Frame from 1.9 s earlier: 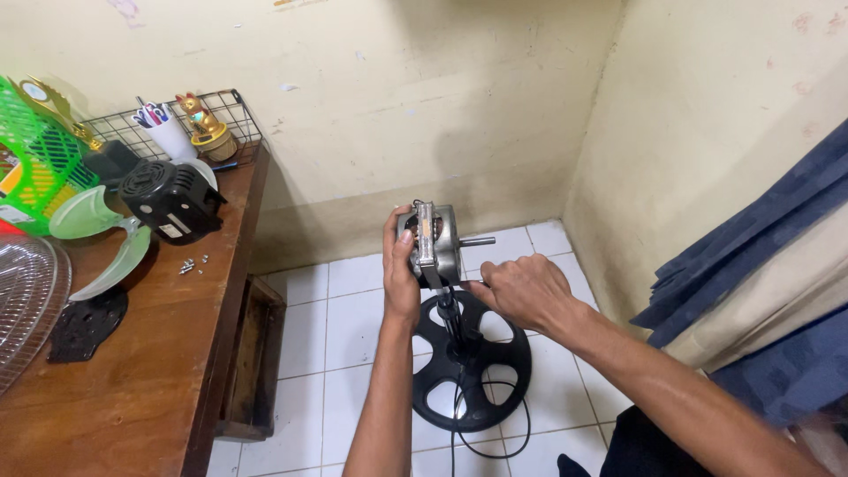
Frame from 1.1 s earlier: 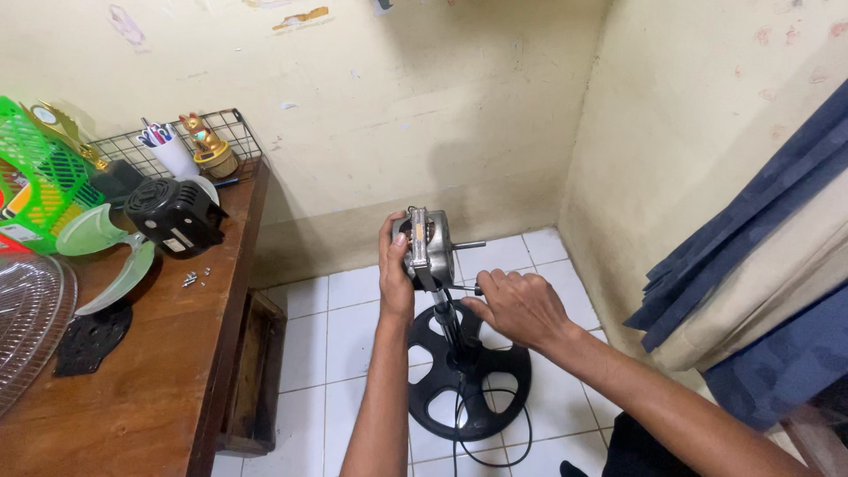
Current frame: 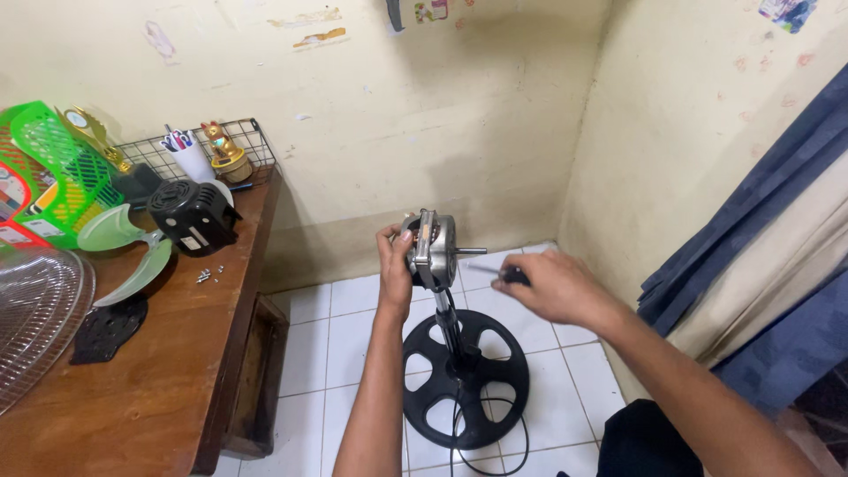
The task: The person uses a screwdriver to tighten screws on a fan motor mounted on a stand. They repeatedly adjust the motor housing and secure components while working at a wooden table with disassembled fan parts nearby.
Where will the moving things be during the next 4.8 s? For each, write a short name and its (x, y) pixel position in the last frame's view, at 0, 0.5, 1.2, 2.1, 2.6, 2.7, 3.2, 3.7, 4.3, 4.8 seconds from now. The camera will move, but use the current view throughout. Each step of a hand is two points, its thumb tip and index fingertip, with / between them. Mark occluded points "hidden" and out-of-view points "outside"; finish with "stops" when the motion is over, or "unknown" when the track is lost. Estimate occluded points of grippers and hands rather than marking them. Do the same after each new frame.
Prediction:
black-handled screwdriver: (506, 273) (445, 227) hidden (520, 284) (419, 357) (395, 354) (279, 336) (216, 299) (212, 293) (213, 289)
left hand: (404, 232)/(404, 226) (402, 225)/(413, 226) (398, 225)/(417, 221) (359, 270)/(362, 257) (423, 369)/(415, 348) (399, 364)/(390, 344) (274, 334)/(263, 329) (211, 300)/(199, 311) (211, 309)/(192, 289) (214, 311)/(205, 285)
right hand: (494, 286)/(508, 277) (432, 237)/(422, 219) (431, 258)/(433, 233) (499, 278)/(491, 269) (419, 378)/(421, 360) (404, 379)/(397, 357) (283, 351)/(285, 332) (222, 304)/(221, 294) (221, 297)/(220, 285) (225, 292)/(222, 279)

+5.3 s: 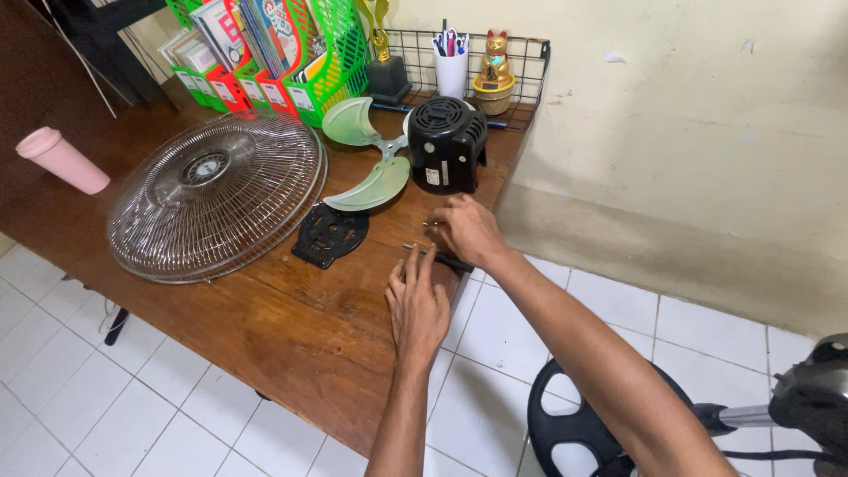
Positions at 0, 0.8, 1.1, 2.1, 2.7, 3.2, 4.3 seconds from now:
small silver bolt: hidden hidden (471, 287) outside outside outside outside
left hand: (435, 288)/(430, 247) (427, 284)/(415, 246) (410, 286)/(402, 255) outside outside outside outside
right hand: (431, 229)/(430, 220) (431, 225)/(433, 217) (480, 293)/(476, 286) outside outside outside outside

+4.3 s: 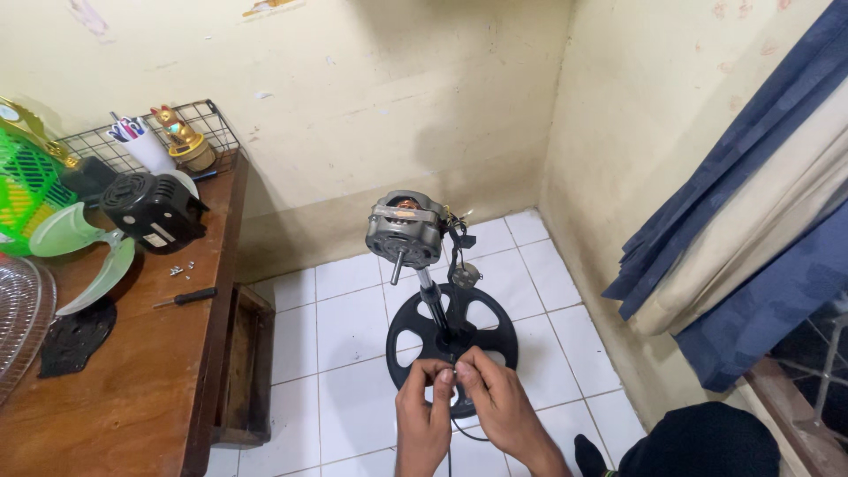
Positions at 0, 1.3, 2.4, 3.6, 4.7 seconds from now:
right hand: (461, 363)/(463, 380) (467, 368)/(465, 360) (453, 368)/(455, 373) (456, 369)/(455, 372) (467, 384)/(466, 377)

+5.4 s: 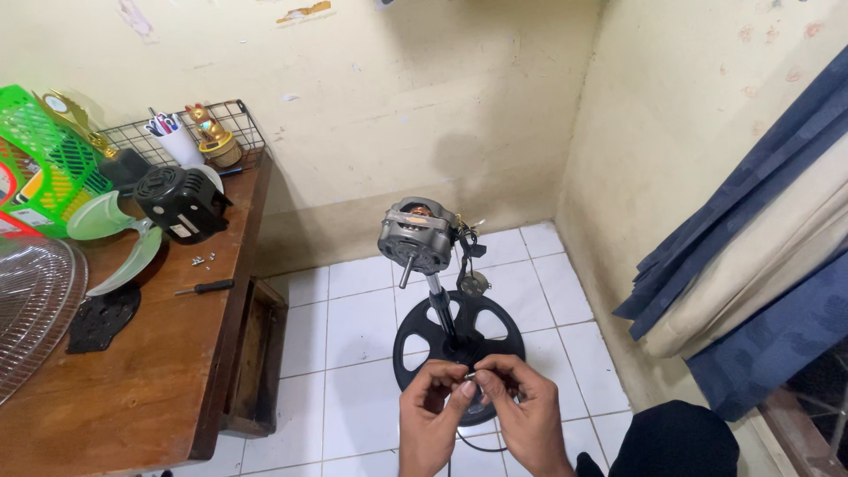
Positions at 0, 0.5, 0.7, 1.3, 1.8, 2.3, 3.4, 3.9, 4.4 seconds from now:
small silver bolt: (470, 376) (461, 377) (461, 384) (463, 388) (464, 382) (455, 387) (478, 359) (464, 322) (444, 254)
small metal nut: hidden hidden hidden hidden (457, 384) (451, 383) (405, 333) hidden hidden
left hand: (467, 384)/(464, 376) (448, 370)/(456, 384) (448, 369)/(457, 391) (453, 372)/(460, 404) (457, 384)/(460, 381) (446, 374)/(448, 387) (400, 333)/(400, 329) (420, 173)/(424, 187) (403, 180)/(408, 194)
right hand: (479, 376)/(477, 370) (467, 383)/(465, 378) (463, 388)/(465, 383) (467, 391)/(470, 386) (473, 384)/(470, 376) (461, 390)/(460, 381) (485, 368)/(486, 360) (469, 332)/(476, 325) (449, 260)/(455, 257)

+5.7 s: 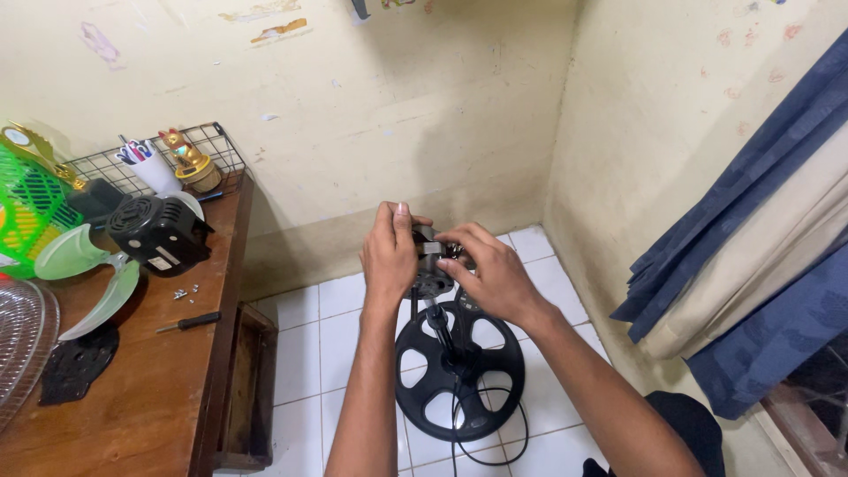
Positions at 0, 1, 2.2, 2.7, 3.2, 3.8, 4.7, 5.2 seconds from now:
silver metal fan motor: (427, 260) (429, 260) (413, 253) (410, 253) (416, 256) (416, 256) (413, 250) (411, 250)
small metal nut: hidden hidden hidden (384, 284) (445, 348) (456, 323) (428, 254) (427, 258)
left hand: (401, 203)/(409, 222) (402, 205)/(412, 222) (356, 221)/(377, 226) (387, 291)/(385, 285) (446, 350)/(428, 334) (458, 340)/(445, 319) (406, 266)/(412, 247) (404, 267)/(412, 252)
right hand: (439, 266)/(440, 241) (439, 262)/(442, 240) (416, 273)/(436, 266) (427, 282)/(447, 264) (458, 358)/(458, 347) (466, 326)/(459, 321) (434, 261)/(431, 254) (429, 264)/(429, 257)

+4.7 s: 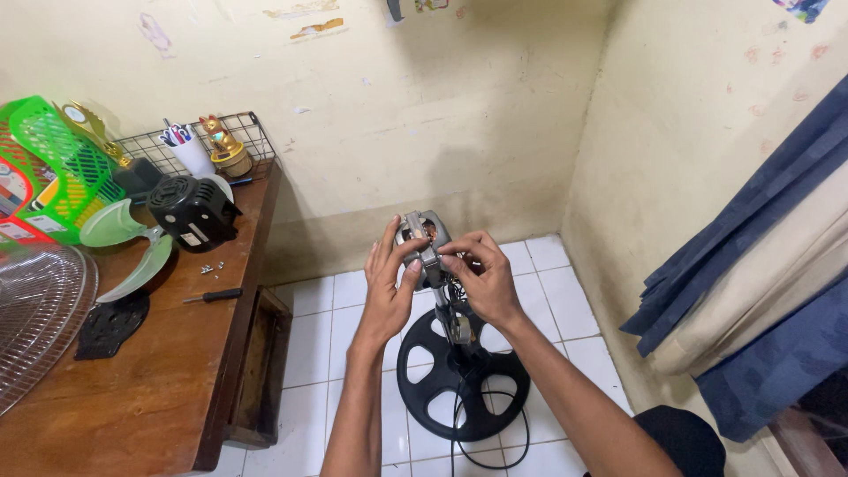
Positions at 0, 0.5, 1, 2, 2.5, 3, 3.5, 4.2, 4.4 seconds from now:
right hand: (444, 259)/(442, 252) (439, 261)/(440, 254) (438, 261)/(442, 255) (443, 251)/(446, 227) (434, 251)/(429, 234) (440, 260)/(433, 237) stops

